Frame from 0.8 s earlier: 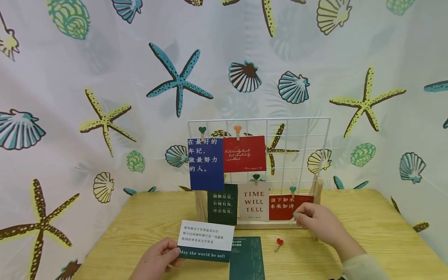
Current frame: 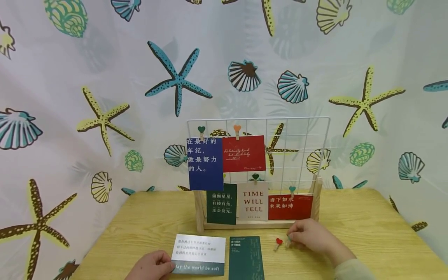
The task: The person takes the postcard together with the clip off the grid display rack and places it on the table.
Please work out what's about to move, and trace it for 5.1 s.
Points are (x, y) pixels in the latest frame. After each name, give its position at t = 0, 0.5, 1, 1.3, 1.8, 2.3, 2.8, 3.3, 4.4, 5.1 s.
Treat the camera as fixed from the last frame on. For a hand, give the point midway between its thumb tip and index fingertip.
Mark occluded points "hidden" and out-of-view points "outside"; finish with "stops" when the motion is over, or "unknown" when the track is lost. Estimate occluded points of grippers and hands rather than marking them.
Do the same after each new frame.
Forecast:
left hand: (168, 253) (169, 255) (171, 252) (171, 246) (170, 237) (176, 224) (181, 211) (181, 194) (183, 177) (186, 172)
right hand: (270, 226) (270, 230) (268, 229) (268, 226) (268, 221) (266, 217) (265, 207) (250, 192) (222, 165) (202, 145)

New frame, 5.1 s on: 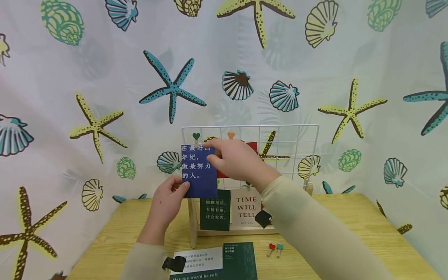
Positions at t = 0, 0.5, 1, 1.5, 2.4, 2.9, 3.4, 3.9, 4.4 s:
left hand: (180, 178) (180, 170) (180, 165) stops
right hand: (196, 151) (186, 141) (187, 140) (189, 143) (185, 145) (185, 146) (186, 142) stops

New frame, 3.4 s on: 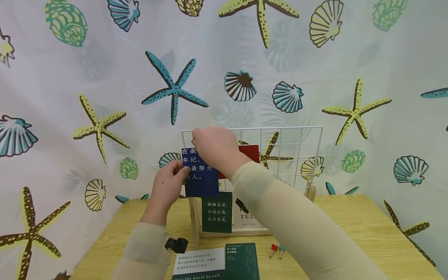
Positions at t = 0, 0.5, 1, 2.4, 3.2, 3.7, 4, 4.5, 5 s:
blue postcard: (200, 172) (199, 174) (200, 173) (193, 187) (187, 196) (185, 202) (182, 205) (180, 210) (177, 214)
dark green heart clip: hidden (195, 146) (196, 147) (211, 156) (230, 180) (241, 192) (247, 197) (257, 208) (264, 221)
left hand: (180, 165) (179, 166) (180, 166) (173, 179) (170, 186) (167, 191) (164, 194) (162, 200) (161, 204)
right hand: (187, 144) (186, 144) (188, 143) (201, 155) (218, 175) (228, 184) (233, 190) (242, 198) (250, 209)

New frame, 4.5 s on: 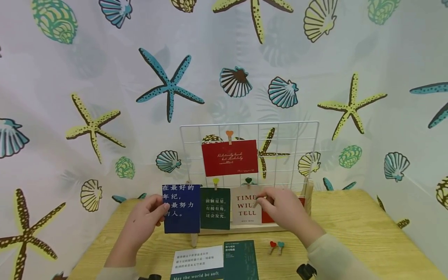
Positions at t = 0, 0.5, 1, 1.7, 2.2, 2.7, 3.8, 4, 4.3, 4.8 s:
blue postcard: (181, 208) (178, 213) (170, 216) (168, 217) (171, 219) (174, 221) (177, 227) (177, 228) stops
dark green heart clip: (257, 202) (264, 214) (277, 223) (285, 232) (287, 243) (287, 246) stops
left hand: (161, 199) (160, 204) (154, 207) (152, 208) (155, 209) (159, 208) (163, 211) stops
right hand: (241, 194) (250, 203) (259, 212) (267, 222) (270, 228) (271, 232) stops

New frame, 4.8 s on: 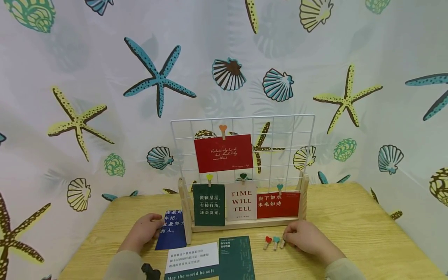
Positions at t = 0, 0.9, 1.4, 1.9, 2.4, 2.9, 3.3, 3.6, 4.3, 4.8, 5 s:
left hand: (157, 211) (155, 209) (154, 209) (153, 208) (154, 203) (155, 200) (156, 194) (161, 190) (174, 185) (179, 182) (182, 180)
right hand: (266, 228) (265, 224) (265, 222) (263, 216) (262, 210) (262, 205) (259, 199) (256, 194) (247, 184) (243, 179) (241, 176)

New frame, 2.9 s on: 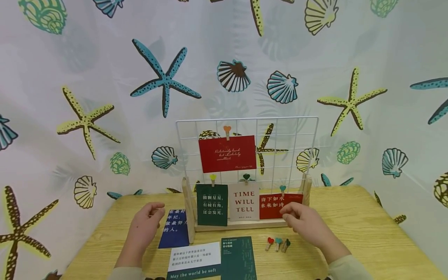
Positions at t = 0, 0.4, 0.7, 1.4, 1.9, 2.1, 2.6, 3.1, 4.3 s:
left hand: (159, 199) (160, 193) (165, 189) (178, 185) (183, 181) (186, 180) (191, 175) (194, 169) (198, 162)
right hand: (264, 206) (261, 199) (259, 195) (250, 184) (246, 180) (244, 177) (239, 172) (237, 165) (221, 141)

